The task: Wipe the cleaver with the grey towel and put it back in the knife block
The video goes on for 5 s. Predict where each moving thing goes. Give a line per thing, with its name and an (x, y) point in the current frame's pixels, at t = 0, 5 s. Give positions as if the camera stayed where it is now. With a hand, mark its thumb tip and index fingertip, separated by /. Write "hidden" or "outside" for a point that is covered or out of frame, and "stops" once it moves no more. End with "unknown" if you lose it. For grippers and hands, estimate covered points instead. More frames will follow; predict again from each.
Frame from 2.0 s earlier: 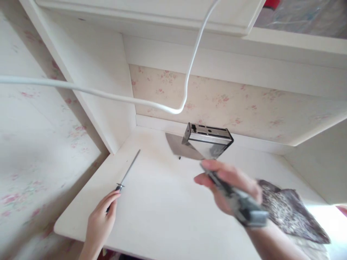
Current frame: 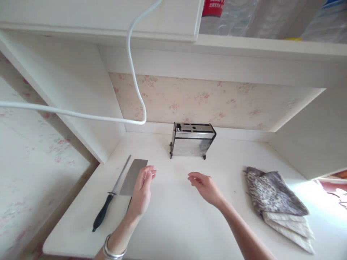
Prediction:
left hand: (149, 172)/(153, 169) (98, 190)/(100, 186)

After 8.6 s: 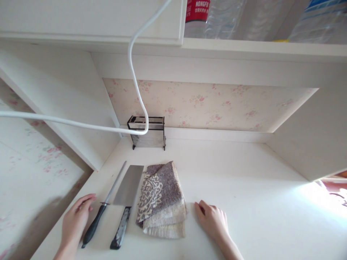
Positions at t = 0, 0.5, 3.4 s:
metal knife block: (147, 132) (147, 132) (193, 133)
left hand: (92, 198)/(94, 196) (93, 197)/(95, 195) (179, 127)/(178, 123)
right hand: (199, 203)/(201, 213) (198, 203)/(200, 213) (210, 129)/(208, 126)

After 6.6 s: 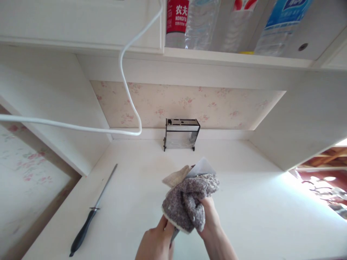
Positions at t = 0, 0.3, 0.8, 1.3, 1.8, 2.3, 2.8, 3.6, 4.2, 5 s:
steel cleaver with dark handle: (196, 173) (183, 205) (156, 187) (165, 175) (174, 216) (169, 198) (184, 171) (180, 191) (175, 176) (180, 204)
grey patterned towel: (189, 196) (211, 178) (223, 185) (164, 217) (185, 186) (206, 169) (176, 197) (203, 169) (188, 190) (195, 173)
left hand: (168, 240)/(176, 229) (164, 245)/(171, 236) (139, 253)/(152, 233) (157, 227)/(155, 241) (158, 256)/(166, 243) (158, 246)/(160, 238) (159, 221)/(169, 213) (163, 221)/(171, 212) (160, 203)/(166, 213) (163, 212)/(166, 228)
right hand: (191, 192)/(191, 183) (213, 170)/(211, 169) (228, 185)/(217, 182) (166, 211)/(167, 192) (187, 182)/(186, 172) (207, 165)/(203, 163) (176, 200)/(176, 197) (203, 164)/(202, 164) (187, 188)/(184, 182) (194, 170)/(198, 164)

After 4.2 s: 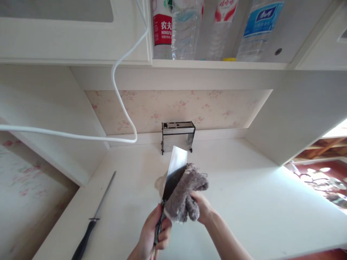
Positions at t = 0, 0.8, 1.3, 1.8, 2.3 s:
steel cleaver with dark handle: (172, 179) (179, 206) (163, 179) (188, 174) (192, 203)
grey patterned towel: (186, 192) (192, 174) (210, 172) (182, 198) (230, 174)
left hand: (159, 207)/(165, 217) (162, 215)/(167, 232) (158, 209)/(155, 217) (171, 227)/(177, 223) (177, 240)/(180, 224)
right hand: (185, 190)/(183, 184) (191, 171)/(195, 165) (216, 167)/(210, 165) (182, 190)/(184, 183) (230, 171)/(229, 168)

